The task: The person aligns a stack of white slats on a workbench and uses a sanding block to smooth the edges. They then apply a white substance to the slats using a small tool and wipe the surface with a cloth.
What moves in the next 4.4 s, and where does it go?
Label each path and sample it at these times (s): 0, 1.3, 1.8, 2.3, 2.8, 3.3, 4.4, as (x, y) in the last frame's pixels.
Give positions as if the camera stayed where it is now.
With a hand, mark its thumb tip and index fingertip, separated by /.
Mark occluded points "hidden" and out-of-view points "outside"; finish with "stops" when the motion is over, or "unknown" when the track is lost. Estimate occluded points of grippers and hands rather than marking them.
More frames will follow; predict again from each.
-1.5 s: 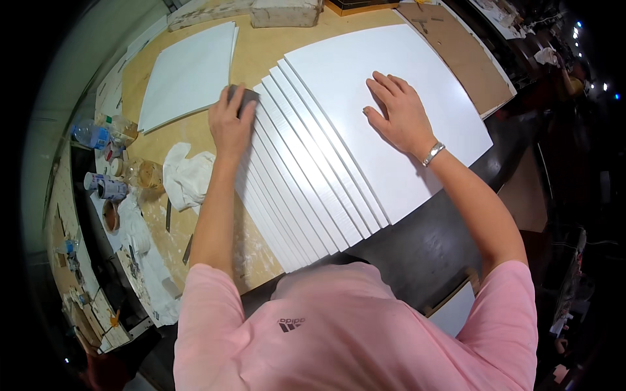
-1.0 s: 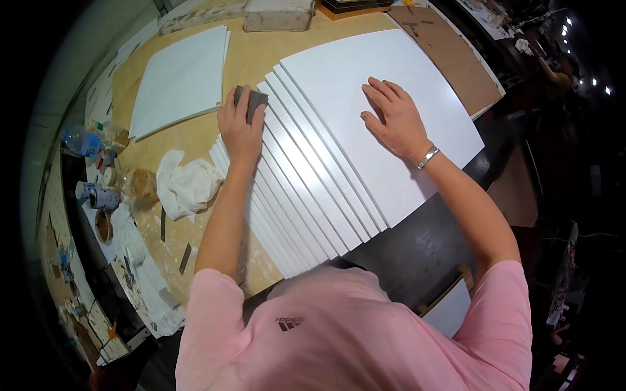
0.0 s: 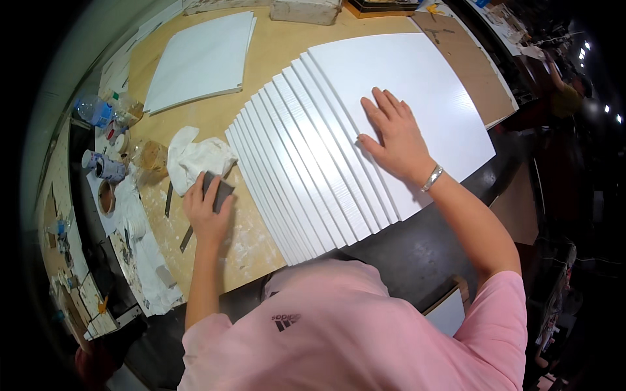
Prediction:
dark gray sanding block: (217, 192) (198, 219) (198, 219) (203, 212) (253, 197) (230, 146) (280, 261)
left hand: (228, 197)/(218, 175) (275, 208)/(266, 184) (267, 197)/(259, 183) (217, 212)/(206, 194) (267, 207)/(254, 187) (243, 152)/(231, 135) (289, 274)/(284, 255)

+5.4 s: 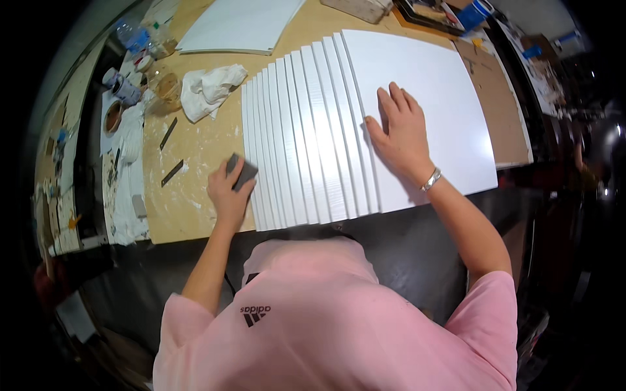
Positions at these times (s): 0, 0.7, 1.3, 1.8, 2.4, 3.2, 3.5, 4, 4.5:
dark gray sanding block: (241, 172) (251, 197) (258, 67) (268, 77) (258, 63) (191, 144) (174, 156) stops
crumpled white cloth: (209, 90) (209, 90) (209, 90) (209, 90) (209, 90) (209, 90) (209, 88) (278, 64) (212, 96)
left hand: (251, 183)/(241, 161) (266, 203)/(244, 183) (268, 81)/(256, 63) (274, 89)/(267, 68) (267, 79)/(259, 58) (202, 144)/(185, 130) (223, 95)/(212, 89) (297, 75)/(297, 56) (209, 108)/(198, 102)
right hand: (371, 121)/(384, 92) (347, 71)/(352, 56) (353, 76)/(356, 57) (358, 78)/(359, 55) (355, 78)/(355, 54) (359, 78)/(360, 55) (356, 77)/(357, 54) (357, 76)/(358, 54) (361, 74)/(361, 53)

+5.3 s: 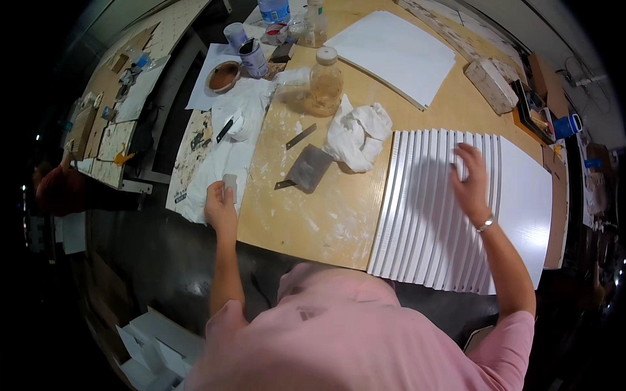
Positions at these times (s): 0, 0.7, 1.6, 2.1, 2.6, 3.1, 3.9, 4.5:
light gray applicator block: (230, 187) (349, 145) (315, 137) (259, 129) (249, 129) (244, 121) (240, 124) (234, 130)
white-capped bottle of amber liquid: (326, 84) (325, 83) (334, 63) stops
left hand: (232, 188)/(227, 182) (321, 122)/(311, 107) (221, 116)/(215, 110) (217, 133)/(216, 133) (224, 127)/(222, 129) (209, 132)/(211, 134) (225, 148)/(226, 151) (225, 142)/(226, 145)
right hand: (454, 170)/(453, 153) (356, 159)/(350, 141) (326, 147)/(319, 140) (273, 133)/(271, 137) (264, 132)/(263, 137) (260, 124)/(256, 130) (258, 123)/(254, 128) (254, 132)/(250, 138)

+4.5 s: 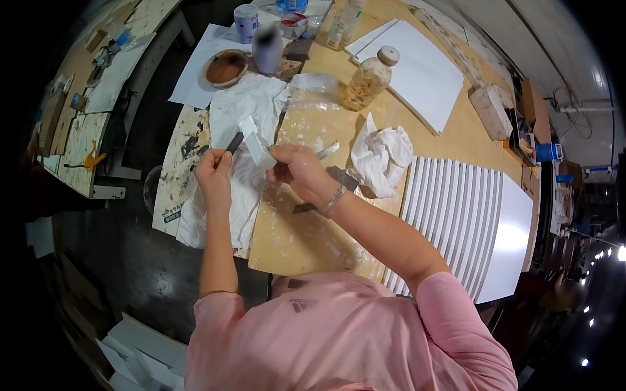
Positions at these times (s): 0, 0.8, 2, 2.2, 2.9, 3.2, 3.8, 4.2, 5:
light gray applicator block: (259, 152) (286, 158) (473, 235) (476, 274) (488, 217) (488, 149) (465, 309) (461, 293) (483, 153)
left hand: (229, 154)/(229, 158) (244, 164)/(246, 158) (464, 242)/(473, 229) (466, 273)/(481, 266) (484, 220)/(490, 209) (489, 153)/(487, 141) (458, 307)/(471, 299) (457, 291)/(465, 283) (483, 159)/(478, 149)
right hand: (271, 148)/(265, 155) (294, 165)/(283, 163) (497, 239)/(505, 226) (497, 237)/(505, 225) (498, 242)/(505, 228) stops

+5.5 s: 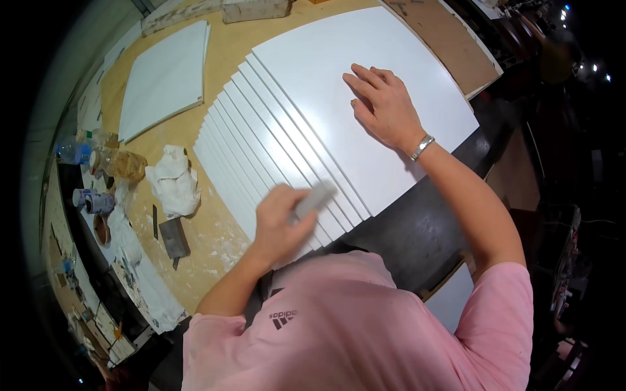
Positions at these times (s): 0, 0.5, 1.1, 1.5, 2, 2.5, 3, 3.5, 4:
light gray applicator block: (314, 199) (344, 242) (261, 136) (213, 75) (344, 247) (280, 186) (206, 81) (233, 125) (319, 252)
left hand: (305, 200)/(300, 183) (333, 246)/(335, 228) (264, 142)/(253, 132) (218, 80)/(208, 77) (338, 254)/(335, 240) (281, 193)/(272, 181) (211, 86)/(202, 82) (239, 132)/(230, 122) (316, 260)/(310, 247)

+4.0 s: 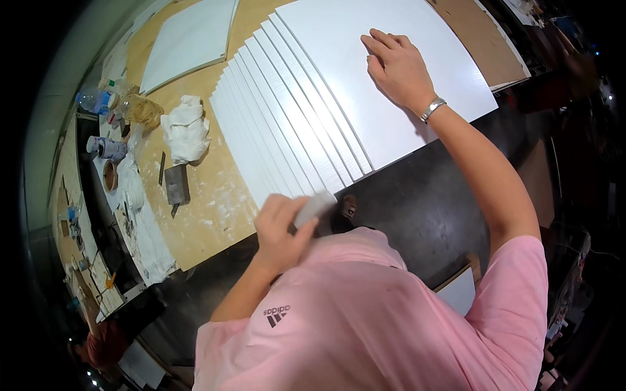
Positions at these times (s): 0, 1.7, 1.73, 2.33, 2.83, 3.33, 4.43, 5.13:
light gray applicator block: (315, 208) (317, 215) (325, 230) (295, 205) (270, 159) (220, 60) (267, 186) (218, 67)
left hand: (311, 217)/(306, 201) (309, 216)/(305, 201) (317, 231)/(314, 215) (298, 215)/(292, 202) (269, 166)/(261, 154) (223, 63)/(217, 60) (268, 192)/(259, 183) (220, 71)/(215, 68)
right hand: (373, 58)/(367, 39) (381, 53)/(372, 38) (381, 53)/(371, 38) (383, 49)/(375, 39) (381, 54)/(374, 39) (382, 59)/(374, 42) (369, 53)/(369, 37) (382, 60)/(379, 41)

